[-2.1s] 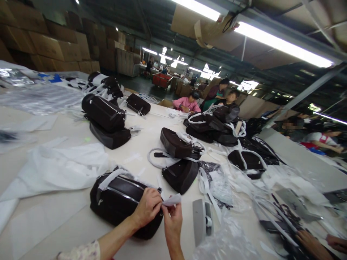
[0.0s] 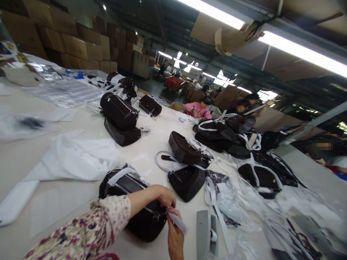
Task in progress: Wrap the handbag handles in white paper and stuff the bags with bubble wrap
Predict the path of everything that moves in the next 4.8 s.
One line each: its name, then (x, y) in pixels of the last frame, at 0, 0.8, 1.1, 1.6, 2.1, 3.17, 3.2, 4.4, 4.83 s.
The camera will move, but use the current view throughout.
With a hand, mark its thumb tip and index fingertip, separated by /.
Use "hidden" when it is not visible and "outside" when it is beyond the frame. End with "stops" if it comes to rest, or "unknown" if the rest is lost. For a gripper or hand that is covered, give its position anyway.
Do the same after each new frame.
small white paper strip: (177, 221) (177, 220) (177, 219) (178, 221) (177, 221) (178, 219) (178, 219) (179, 211) (180, 206)
left hand: (168, 209)/(172, 211) (171, 205)/(168, 205) (163, 202)/(168, 206) (165, 205)/(170, 207) (161, 202)/(168, 206) (166, 205)/(167, 207) (165, 205)/(167, 207) (168, 209)/(168, 216) (171, 215)/(170, 218)

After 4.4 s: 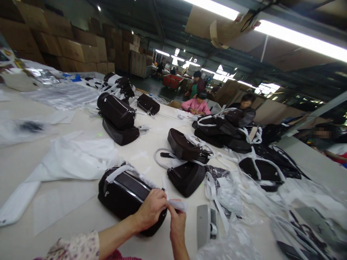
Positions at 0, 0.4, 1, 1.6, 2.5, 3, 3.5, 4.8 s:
small white paper strip: (176, 205) (178, 200) (177, 197) (176, 195) (176, 192) (178, 198) (175, 198) (172, 193)
left hand: (165, 204)/(165, 210) (168, 209)/(168, 212) (163, 202)/(167, 204) (165, 200)/(168, 204) (166, 199)/(168, 203) (167, 200)/(169, 205) (166, 199)/(165, 207) (158, 202)/(165, 189)
right hand: (167, 203)/(169, 203) (169, 204)/(170, 205) (170, 202)/(170, 201) (171, 200)/(171, 195) (168, 201)/(167, 205) (170, 201)/(167, 202) (167, 200)/(165, 203) (163, 198)/(161, 195)

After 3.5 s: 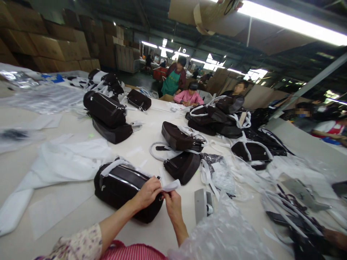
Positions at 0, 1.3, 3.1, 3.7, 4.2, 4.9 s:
black handbag with white-wrapped handles: (128, 191) (125, 191) (114, 94) (118, 92) stops
bubble wrap sheet: (223, 233) (223, 233) hidden (223, 223) (161, 187) (172, 203)
left hand: (162, 188)/(162, 196) (155, 193)/(161, 180) (115, 112)/(104, 105) unknown
right hand: (164, 190)/(162, 193) (160, 188)/(158, 186) (141, 173)/(145, 157) (148, 197)/(148, 198) unknown

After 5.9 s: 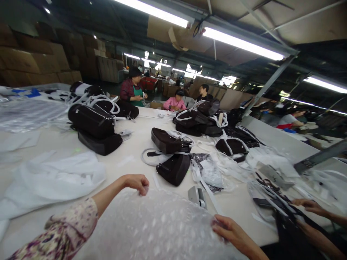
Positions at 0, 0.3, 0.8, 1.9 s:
bubble wrap sheet: (157, 230) (148, 229) (160, 232) (145, 220)
left hand: (146, 198)/(143, 194) (135, 194)/(132, 194) (138, 191)/(137, 191) (134, 176)/(138, 176)
right hand: (211, 227)/(213, 231) (214, 228)/(216, 233) (206, 226)/(211, 231) (189, 225)/(192, 231)

